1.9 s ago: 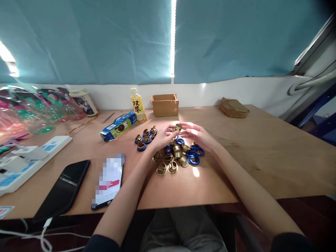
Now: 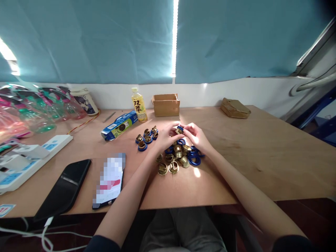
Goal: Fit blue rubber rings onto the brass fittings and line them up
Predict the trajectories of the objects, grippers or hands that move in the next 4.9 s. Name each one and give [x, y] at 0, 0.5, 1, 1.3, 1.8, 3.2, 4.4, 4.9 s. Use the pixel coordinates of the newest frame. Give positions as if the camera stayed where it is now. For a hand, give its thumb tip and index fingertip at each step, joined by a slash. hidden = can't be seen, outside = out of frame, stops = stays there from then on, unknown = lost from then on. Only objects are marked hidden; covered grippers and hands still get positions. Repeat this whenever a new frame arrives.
left hand: [185, 136]/[182, 124] [181, 129]/[175, 132] [182, 129]/[177, 128] [183, 130]/[177, 129] [182, 136]/[179, 132] [184, 129]/[187, 129] [181, 128]/[181, 127] [181, 128]/[181, 128]
right hand: [183, 130]/[185, 132] [181, 134]/[179, 128] [182, 130]/[183, 130] [183, 131]/[184, 129] [185, 137]/[186, 133] [182, 136]/[179, 125] [180, 137]/[178, 127] [179, 137]/[180, 131]

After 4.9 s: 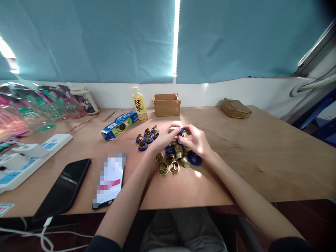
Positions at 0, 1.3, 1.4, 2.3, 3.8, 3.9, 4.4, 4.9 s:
brass fitting: [184, 133] [184, 138] [185, 137] [176, 128] [177, 130] [177, 130] [177, 129] [179, 127]
left hand: [182, 128]/[182, 127] [183, 131]/[184, 130] [183, 130]/[183, 128] [174, 123]/[174, 124] [181, 127]/[180, 125] stops
right hand: [180, 137]/[181, 131] [178, 141]/[190, 138] [178, 140]/[187, 137] [181, 137]/[185, 130] [181, 135]/[185, 127] [181, 136]/[185, 127] [181, 134]/[184, 125] [183, 132]/[182, 121]

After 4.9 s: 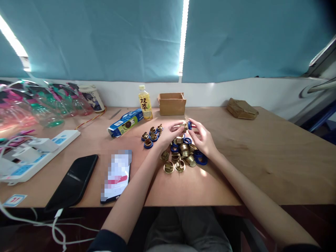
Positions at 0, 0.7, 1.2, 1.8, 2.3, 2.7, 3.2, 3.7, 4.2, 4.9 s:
left hand: [187, 127]/[186, 122] [187, 128]/[191, 127] [187, 129]/[192, 126] [186, 128]/[189, 126] [189, 130]/[190, 123] [189, 136]/[194, 123] [190, 135]/[192, 123] [190, 134]/[191, 122] [192, 135]/[195, 127] [188, 129]/[192, 132]
right hand: [189, 131]/[188, 119] [188, 134]/[186, 123] [189, 135]/[187, 122] [191, 127]/[185, 126] [191, 128]/[184, 129] [192, 130]/[184, 129] [192, 130]/[186, 130] [191, 131]/[190, 134] [192, 130]/[191, 133] [192, 131]/[190, 125]

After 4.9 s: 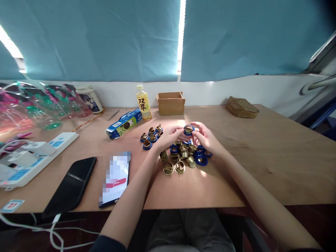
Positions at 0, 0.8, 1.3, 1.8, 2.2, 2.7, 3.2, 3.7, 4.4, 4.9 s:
brass fitting: [188, 130] [187, 130] [187, 130] [188, 133] [190, 134] [189, 132] [189, 131] [186, 130] [176, 125] [178, 128]
blue rubber ring: [188, 130] [187, 128] [187, 129] [188, 131] [190, 131] [189, 128] [189, 129] [187, 126] [175, 124] [177, 128]
left hand: [187, 130]/[191, 132] [188, 133]/[191, 131] [187, 129]/[190, 128] [188, 131]/[191, 131] [189, 132]/[191, 133] [188, 129]/[189, 128] [189, 130]/[189, 127] [186, 124]/[186, 127] [183, 130]/[177, 119] [184, 135]/[180, 123]
right hand: [191, 131]/[189, 125] [192, 131]/[188, 132] [193, 130]/[191, 134] [193, 131]/[191, 133] [194, 132]/[191, 133] [193, 129]/[191, 132] [192, 131]/[189, 130] [193, 129]/[188, 127] [205, 126]/[202, 126] [192, 133]/[194, 130]

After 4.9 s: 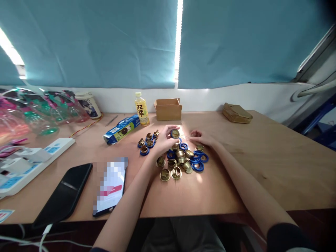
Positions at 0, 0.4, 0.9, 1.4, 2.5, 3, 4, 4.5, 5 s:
brass fitting: [175, 134] [177, 134] [175, 134] [175, 133] [177, 135] [180, 136] [179, 135] [180, 135] [182, 133]
blue rubber ring: [174, 134] [176, 134] [174, 134] [174, 134] [175, 135] [178, 136] [178, 135] [180, 135] [181, 133]
left hand: [181, 140]/[177, 129] [182, 141]/[179, 129] [182, 140]/[178, 129] [182, 140]/[178, 129] [182, 141]/[181, 130] [184, 142]/[182, 130] [183, 140]/[183, 132] [188, 142]/[181, 131] [186, 134]/[186, 129]
right hand: [189, 138]/[191, 135] [189, 137]/[191, 138] [192, 130]/[194, 134] [186, 129]/[189, 133] [189, 128]/[189, 132] [184, 133]/[183, 133] [182, 135]/[184, 137] [182, 132]/[183, 135] [181, 128]/[184, 133]

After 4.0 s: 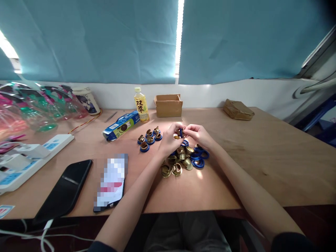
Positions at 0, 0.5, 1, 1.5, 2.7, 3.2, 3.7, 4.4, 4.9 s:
brass fitting: [180, 132] [182, 132] [183, 130] [182, 128] [179, 129] [135, 126] [134, 131] [131, 139] [131, 139]
blue rubber ring: [179, 132] [181, 132] [182, 129] [181, 127] [177, 128] hidden hidden [132, 141] [132, 141]
left hand: [184, 137]/[184, 129] [189, 139]/[182, 128] [187, 131]/[187, 126] [183, 130]/[183, 122] [181, 130]/[181, 123] [140, 123]/[136, 120] unknown
right hand: [183, 131]/[185, 134] [184, 129]/[185, 132] [182, 125]/[185, 130] [185, 122]/[185, 126] [184, 128]/[188, 131] [198, 131]/[196, 126] [194, 132]/[192, 130] [192, 136]/[190, 136] [184, 145]/[182, 141]

